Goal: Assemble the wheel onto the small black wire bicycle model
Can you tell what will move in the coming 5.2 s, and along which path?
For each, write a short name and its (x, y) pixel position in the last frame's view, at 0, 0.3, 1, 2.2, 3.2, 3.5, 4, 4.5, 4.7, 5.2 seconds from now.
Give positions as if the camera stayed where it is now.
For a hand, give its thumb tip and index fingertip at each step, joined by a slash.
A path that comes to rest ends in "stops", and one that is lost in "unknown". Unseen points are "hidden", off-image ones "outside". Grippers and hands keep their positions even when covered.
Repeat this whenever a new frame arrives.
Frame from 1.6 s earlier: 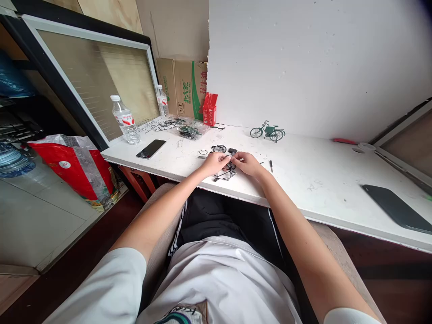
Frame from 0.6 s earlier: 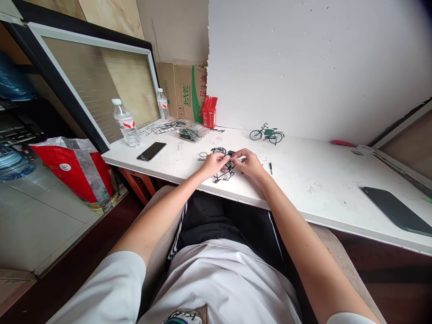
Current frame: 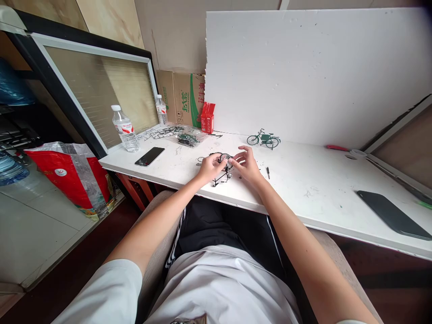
small black wire bicycle model: (222, 172) (225, 167) (237, 167) (238, 166) (240, 168) (241, 170) (244, 166) stops
left hand: (228, 159)/(226, 161) (228, 161)/(227, 157) (234, 168)/(239, 163) (239, 177)/(240, 169) (242, 181)/(241, 173) (242, 182)/(241, 175) (245, 178)/(244, 172) stops
right hand: (231, 160)/(238, 149) (232, 157)/(236, 149) (245, 174)/(239, 167) (251, 184)/(241, 172) (248, 180)/(246, 175) (248, 180)/(247, 181) (246, 175)/(244, 179) stops

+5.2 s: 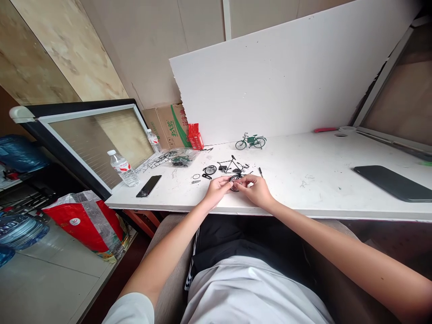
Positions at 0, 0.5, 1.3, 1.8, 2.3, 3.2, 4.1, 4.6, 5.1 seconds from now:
small black wire bicycle model: (234, 172) (234, 172) (226, 173) (225, 175) (226, 177) (231, 175) (229, 177) stops
left hand: (235, 182)/(234, 179) (235, 182)/(234, 179) (227, 178)/(228, 175) (227, 183)/(227, 177) (229, 184)/(230, 179) (229, 183)/(228, 174) (234, 183)/(235, 178) (238, 185)/(237, 178) (235, 184)/(234, 180)

